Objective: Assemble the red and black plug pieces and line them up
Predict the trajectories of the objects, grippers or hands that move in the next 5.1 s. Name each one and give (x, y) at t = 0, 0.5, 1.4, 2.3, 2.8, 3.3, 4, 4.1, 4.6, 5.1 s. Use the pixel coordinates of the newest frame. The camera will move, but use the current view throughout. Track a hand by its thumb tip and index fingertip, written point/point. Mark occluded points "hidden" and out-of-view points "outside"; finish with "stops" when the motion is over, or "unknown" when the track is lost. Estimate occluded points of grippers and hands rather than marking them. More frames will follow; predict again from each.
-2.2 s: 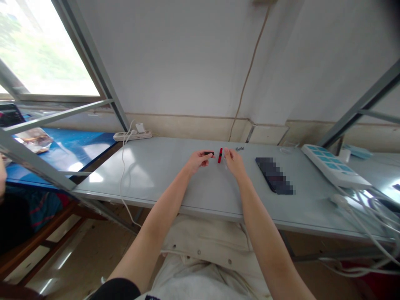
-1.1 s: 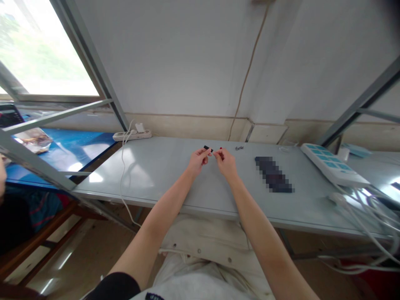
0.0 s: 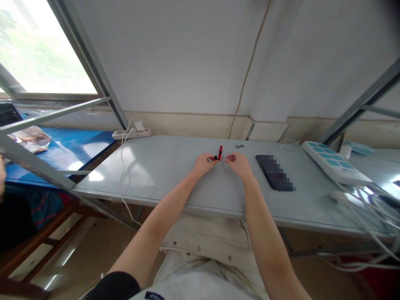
black plug piece: (214, 157) (215, 159) (212, 151) (213, 151) (215, 150) (216, 155) (212, 151) (208, 148) (181, 148) (181, 148)
left hand: (217, 160)/(215, 159) (217, 164)/(215, 164) (215, 155)/(214, 154) (217, 154)/(215, 155) (217, 155)/(215, 148) (217, 153)/(217, 151) (214, 154)/(213, 152) (209, 151)/(209, 151) (183, 150)/(181, 151) (182, 152)/(181, 152)
right hand: (226, 159)/(226, 158) (221, 163)/(220, 163) (221, 161)/(221, 160) (220, 163)/(221, 162) (217, 160)/(218, 160) (216, 157)/(218, 159) (214, 157)/(215, 158) (215, 157)/(216, 156) (225, 150)/(223, 149) (233, 146)/(234, 142)

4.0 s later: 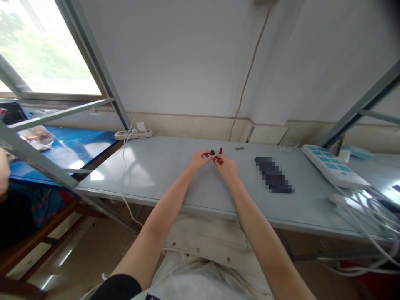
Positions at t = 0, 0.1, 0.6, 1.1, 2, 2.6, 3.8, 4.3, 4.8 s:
black plug piece: (212, 152) (209, 150) (182, 149) stops
red plug piece: (219, 159) (219, 159) (219, 159) (219, 159) (213, 153) (209, 149) (207, 151) (215, 155) (191, 147)
left hand: (215, 155)/(214, 154) (210, 153)/(209, 152) (183, 151)/(182, 152) (182, 153)/(181, 153) (218, 164)/(222, 157) (206, 149)/(206, 149) (204, 149)/(204, 150) (213, 153)/(212, 152) (192, 144)/(191, 144)
right hand: (215, 159)/(215, 159) (215, 159)/(216, 158) (225, 152)/(224, 150) (234, 148)/(234, 144) (223, 166)/(227, 164) (220, 161)/(221, 163) (218, 160)/(218, 161) (216, 158)/(216, 157) (224, 154)/(223, 153)

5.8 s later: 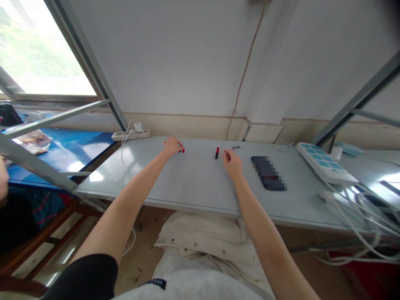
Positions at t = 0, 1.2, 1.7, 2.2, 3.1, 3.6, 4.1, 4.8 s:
left hand: (184, 148)/(183, 148) (216, 161)/(219, 152) (215, 161)/(217, 157) (212, 159)/(212, 158) stops
right hand: (224, 153)/(223, 152) (225, 160)/(226, 161) (228, 160)/(228, 161) (228, 161)/(229, 161) (231, 157)/(231, 157) (229, 153)/(231, 155) (234, 155)/(234, 155) (230, 156)/(230, 157)

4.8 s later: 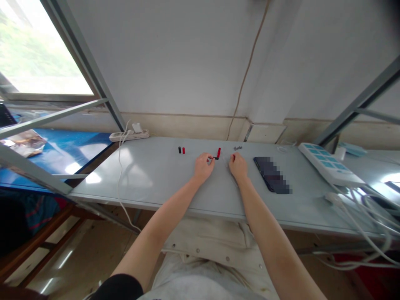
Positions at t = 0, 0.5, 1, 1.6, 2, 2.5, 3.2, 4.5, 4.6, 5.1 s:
black plug piece: (216, 158) (216, 157) (216, 157) (216, 154) (215, 153) (215, 153) (216, 154) (190, 150) stops
left hand: (213, 159)/(213, 159) (212, 158)/(211, 158) (212, 158)/(211, 159) (213, 155)/(211, 156) (212, 154)/(210, 155) (212, 154)/(210, 155) (214, 153)/(212, 153) (188, 147)/(190, 147) stops
right hand: (232, 156)/(232, 158) (226, 163)/(227, 164) (224, 163)/(224, 163) (228, 152)/(228, 153) (227, 152)/(227, 153) (227, 153)/(227, 153) (226, 152)/(223, 161) stops

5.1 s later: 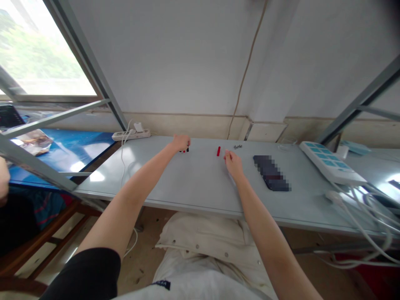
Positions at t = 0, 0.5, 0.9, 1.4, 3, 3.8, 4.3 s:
red plug piece: (218, 153) (218, 153) (218, 153) (218, 154) (218, 151) (195, 148) (192, 150)
left hand: (186, 147)/(188, 147) (191, 147)/(193, 141) (212, 155)/(216, 149) (218, 158)/(221, 151) (217, 151)/(214, 151) (195, 147)/(195, 146) (192, 149)/(191, 148)
right hand: (227, 151)/(224, 159) (231, 150)/(229, 156) (229, 173)/(235, 173) (230, 159)/(231, 160) (230, 143)/(225, 151) (238, 144)/(232, 145) (238, 145)/(232, 146)

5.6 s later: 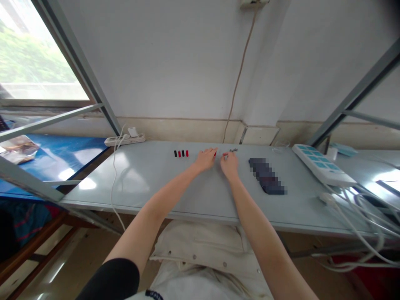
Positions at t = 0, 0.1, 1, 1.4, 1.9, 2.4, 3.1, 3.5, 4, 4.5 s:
red plug piece: (215, 154) (215, 154) (205, 155) (206, 154) (205, 154) (211, 154) (192, 154) (191, 154) (190, 157) (189, 160)
left hand: (214, 157)/(218, 149) (214, 157)/(217, 150) (203, 157)/(201, 156) (204, 156)/(201, 155) (203, 155)/(201, 155) (208, 154)/(207, 153) (193, 151)/(192, 151) (192, 152)/(192, 151) (198, 147)/(201, 143) (205, 161)/(208, 158)
right hand: (224, 157)/(223, 155) (222, 160)/(220, 158) (213, 162)/(215, 157) (217, 153)/(216, 153) (221, 150)/(221, 153) (217, 151)/(216, 154) (217, 154)/(216, 154) (217, 154)/(216, 154) (217, 154)/(216, 154) (238, 160)/(245, 150)

